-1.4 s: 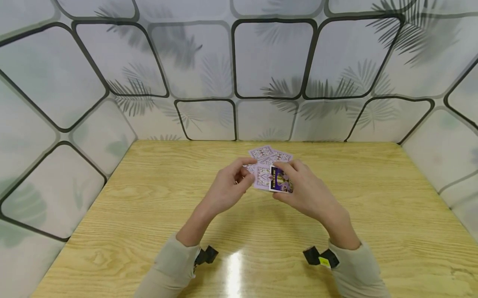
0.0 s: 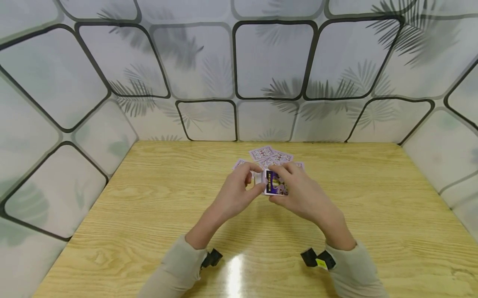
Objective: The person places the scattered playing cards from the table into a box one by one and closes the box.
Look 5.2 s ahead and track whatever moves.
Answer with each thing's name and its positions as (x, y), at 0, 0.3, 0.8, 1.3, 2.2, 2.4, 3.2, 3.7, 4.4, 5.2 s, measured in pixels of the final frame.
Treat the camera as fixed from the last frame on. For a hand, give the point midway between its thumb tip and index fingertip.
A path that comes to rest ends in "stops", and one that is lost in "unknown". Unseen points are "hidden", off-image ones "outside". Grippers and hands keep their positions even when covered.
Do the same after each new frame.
purple card box: (277, 183) (277, 183) (278, 182) (286, 179) stops
lilac patterned playing card: (243, 166) (243, 166) (243, 166) (243, 166) (249, 169) (248, 170) (239, 179) (238, 166) (250, 171) (257, 177)
left hand: (263, 179) (264, 184) (261, 179) (241, 164) (246, 165) (244, 169) (229, 175) (227, 160) (238, 167) (245, 170)
right hand: (269, 183) (270, 183) (270, 182) (278, 177) (280, 178) (279, 178) stops

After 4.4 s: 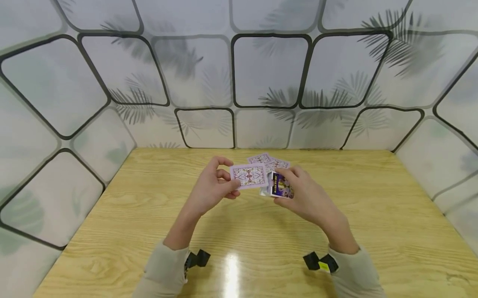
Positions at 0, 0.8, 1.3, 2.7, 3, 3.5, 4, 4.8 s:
lilac patterned playing card: (249, 176) (255, 182) (260, 183) (264, 186) hidden hidden hidden hidden
left hand: (237, 173) (243, 175) (245, 173) (261, 187) (262, 187) (264, 186) (264, 186) (266, 196)

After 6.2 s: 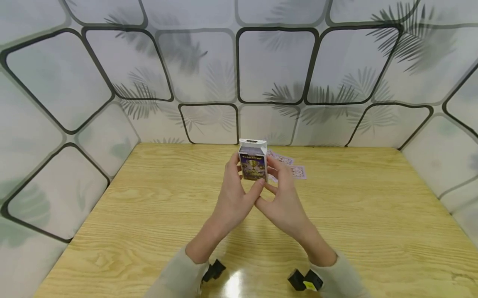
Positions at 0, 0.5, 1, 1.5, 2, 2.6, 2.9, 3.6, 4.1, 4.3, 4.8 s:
purple card box: (253, 164) (235, 164) (223, 177) (228, 187) (230, 189) (230, 188) (231, 188) (235, 185) (239, 187) stops
lilac patterned playing card: (297, 172) (297, 172) (297, 172) (292, 172) (290, 173) (292, 179) (292, 177) (287, 161) (267, 174) stops
left hand: (253, 164) (239, 163) (224, 175) (230, 186) (232, 189) (234, 188) (234, 188) (239, 186) (243, 186) stops
right hand: (260, 176) (247, 184) (287, 176) (298, 169) (296, 173) (299, 179) (299, 172) (297, 161) (279, 172) stops

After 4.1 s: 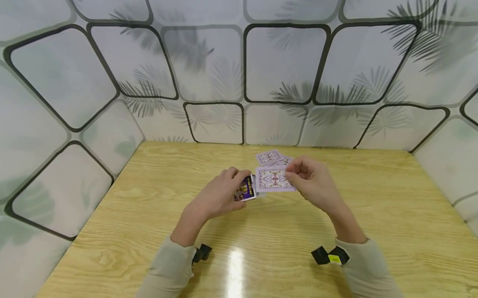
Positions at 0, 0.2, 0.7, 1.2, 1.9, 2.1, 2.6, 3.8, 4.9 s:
lilac patterned playing card: (276, 180) (276, 180) (275, 183) (275, 184) (275, 185) (275, 185) (273, 186) (266, 183) (262, 190)
right hand: (286, 174) (285, 173) (283, 174) (283, 175) (284, 177) (284, 178) (282, 179) (276, 174) (268, 182)

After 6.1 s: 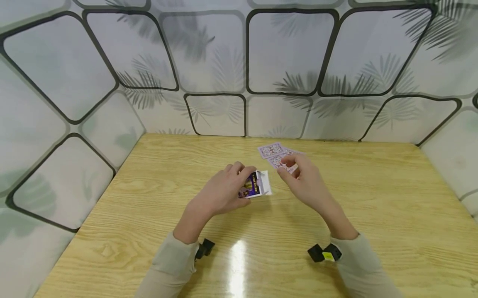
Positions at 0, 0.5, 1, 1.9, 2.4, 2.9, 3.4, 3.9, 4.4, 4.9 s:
lilac patterned playing card: (280, 164) (282, 165) (281, 168) (291, 179) (291, 179) (291, 187) (294, 182) (293, 175) (287, 175) (280, 177)
right hand: (280, 167) (290, 175) (287, 182) (299, 189) (298, 187) (300, 190) (303, 181) (304, 169) (298, 167) (291, 171)

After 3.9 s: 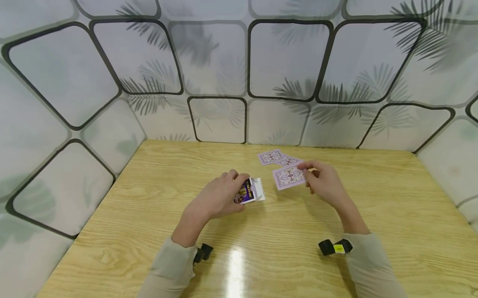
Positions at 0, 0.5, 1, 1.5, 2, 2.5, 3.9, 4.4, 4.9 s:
lilac patterned playing card: (290, 176) (283, 175) (276, 178) (278, 178) (277, 181) (275, 181) (270, 181) stops
right hand: (300, 171) (294, 168) (287, 171) (288, 171) (286, 174) (285, 174) (282, 174) stops

